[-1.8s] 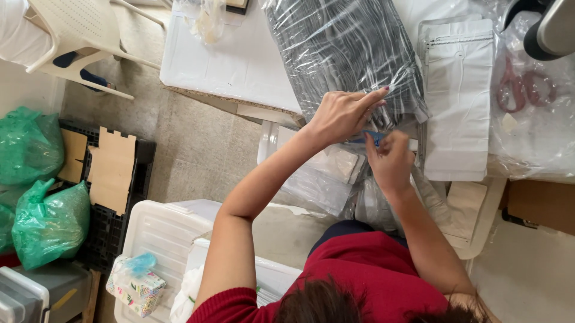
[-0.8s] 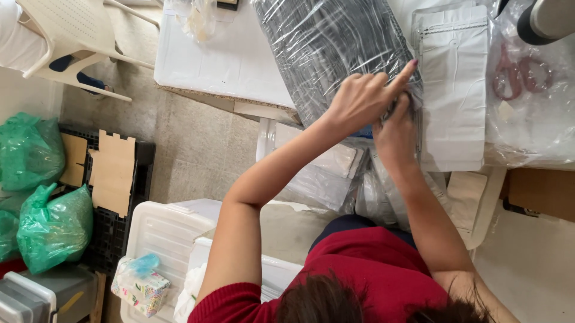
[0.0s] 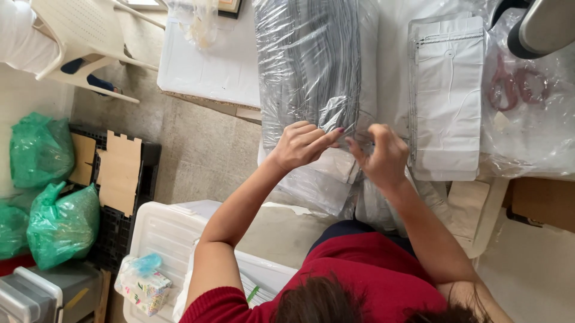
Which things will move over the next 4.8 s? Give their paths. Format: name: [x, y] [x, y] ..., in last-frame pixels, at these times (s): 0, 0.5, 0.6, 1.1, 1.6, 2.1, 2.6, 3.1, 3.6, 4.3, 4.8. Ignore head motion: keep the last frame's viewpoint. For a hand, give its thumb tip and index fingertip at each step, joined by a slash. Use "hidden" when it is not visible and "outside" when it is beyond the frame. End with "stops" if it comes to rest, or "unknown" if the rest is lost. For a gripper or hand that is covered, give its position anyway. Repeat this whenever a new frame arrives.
plastic-wrapped bundle of silver pouches: [313, 61] [313, 76] [313, 73] [315, 85] [315, 84] [316, 80] [315, 78] [314, 81] [314, 85] [313, 79] [310, 84]
left hand: [333, 142]/[343, 131] [367, 158]/[357, 152] [375, 159]/[366, 156] [360, 151]/[366, 148] [360, 152]/[357, 149] [357, 148]/[353, 149] [357, 149]/[351, 148] [351, 149]/[348, 150] [369, 150]/[357, 154] [363, 142]/[361, 139] [358, 148]/[352, 149]
right hand: [348, 141]/[369, 131] [360, 132]/[367, 136] [365, 133]/[369, 136] [383, 139]/[384, 148] [360, 142]/[371, 135] [372, 130]/[381, 132] [375, 127]/[384, 134] [363, 140]/[368, 143] [359, 145]/[372, 147] [359, 148]/[371, 156] [352, 139]/[366, 145]

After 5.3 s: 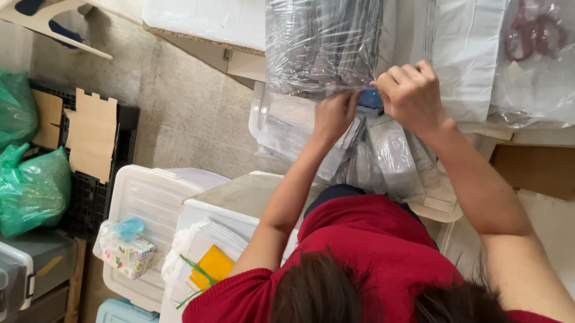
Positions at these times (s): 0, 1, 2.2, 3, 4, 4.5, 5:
plastic-wrapped bundle of silver pouches: [325, 25] [324, 35] [360, 25] [357, 30] [363, 21] [371, 19] [363, 17]
left hand: [359, 94]/[359, 97] [275, 81]/[269, 80] [319, 103]/[322, 105] [310, 97]/[315, 105] [323, 106]/[328, 109] [313, 98]/[307, 99] [313, 112]/[320, 109]
right hand: [372, 78]/[386, 87] [288, 90]/[302, 77] [341, 80]/[338, 62] [325, 102]/[334, 76] [318, 89]/[332, 57] [311, 55]/[338, 45] [317, 75]/[330, 62]

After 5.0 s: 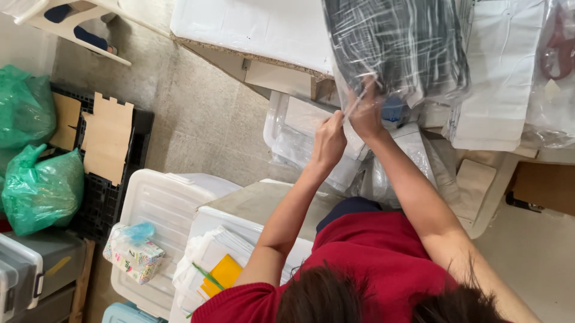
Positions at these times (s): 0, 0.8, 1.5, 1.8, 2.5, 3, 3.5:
plastic-wrapped bundle of silver pouches: [395, 31] [384, 33] [385, 36] [394, 30] [377, 27] [382, 15] [418, 26]
left hand: [338, 123]/[345, 121] [349, 107]/[347, 109] [338, 94]/[323, 77] [376, 65]/[377, 31] [370, 46]/[381, 31] [372, 42]/[370, 8] [415, 39]/[409, 2]
right hand: [344, 86]/[359, 74] [346, 97]/[352, 79] [361, 89]/[366, 89] [381, 84]/[376, 82] [433, 29]/[416, 20] [406, 50]/[414, 28] [456, 42]/outside

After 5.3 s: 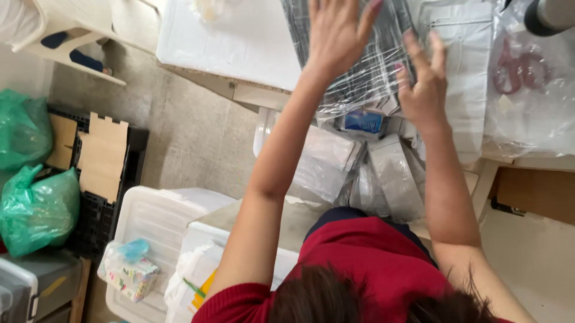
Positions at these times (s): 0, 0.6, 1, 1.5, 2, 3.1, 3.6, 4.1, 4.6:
plastic-wrapped bundle of silver pouches: [352, 36] [348, 49] [352, 47] [347, 47] [340, 54] [336, 51] [370, 45] [372, 44] [370, 53]
right hand: [400, 68]/[408, 35] [406, 81]/[415, 49] [403, 89]/[421, 63] [401, 85]/[397, 61] [392, 96]/[408, 75] [351, 123]/[394, 85] [384, 126]/[392, 101] [393, 96]/[377, 74] [347, 112]/[366, 88]

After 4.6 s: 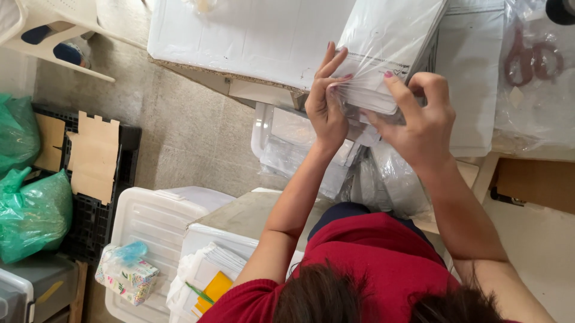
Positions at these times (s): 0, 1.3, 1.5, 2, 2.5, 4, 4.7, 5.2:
plastic-wrapped bundle of silver pouches: [392, 40] [382, 49] [385, 47] [385, 38] [309, 43] [319, 23] [318, 21] [305, 17]
left hand: [330, 86]/[350, 85] [335, 85]/[352, 67] [362, 102]/[364, 63] [341, 74]/[354, 59] [264, 99]/[261, 90] [369, 81]/[366, 67] [369, 78]/[365, 77] [373, 78]/[374, 66]
right hand: [363, 107]/[386, 80] [369, 111]/[365, 117] [377, 104]/[381, 107] [365, 92]/[379, 98] [330, 146]/[342, 125] [351, 98]/[385, 47] [369, 65]/[374, 49] [374, 94]/[395, 54]

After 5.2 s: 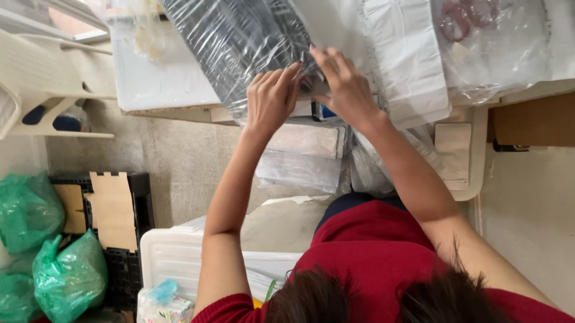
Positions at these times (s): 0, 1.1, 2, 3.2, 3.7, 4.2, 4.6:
plastic-wrapped bundle of silver pouches: [238, 36] [252, 63] stops
stack of flat white pouches: [404, 54] [358, 46] [359, 53] hidden hidden hidden hidden
empty clear plastic bag: [492, 45] [503, 45] [456, 74] [357, 116] [338, 137] [327, 160] [332, 160]
left hand: [302, 76]/[299, 65] [339, 108]/[339, 102] [414, 89]/[421, 88] [274, 133]/[281, 122] [265, 167]/[308, 141] [326, 156]/[325, 165] [346, 162]/[341, 175]
right hand: [316, 88]/[316, 48] [510, 73]/[501, 76] [415, 158]/[421, 153] [448, 100]/[442, 116] [381, 135]/[387, 132] [388, 124]/[391, 126] [388, 114]/[403, 134]

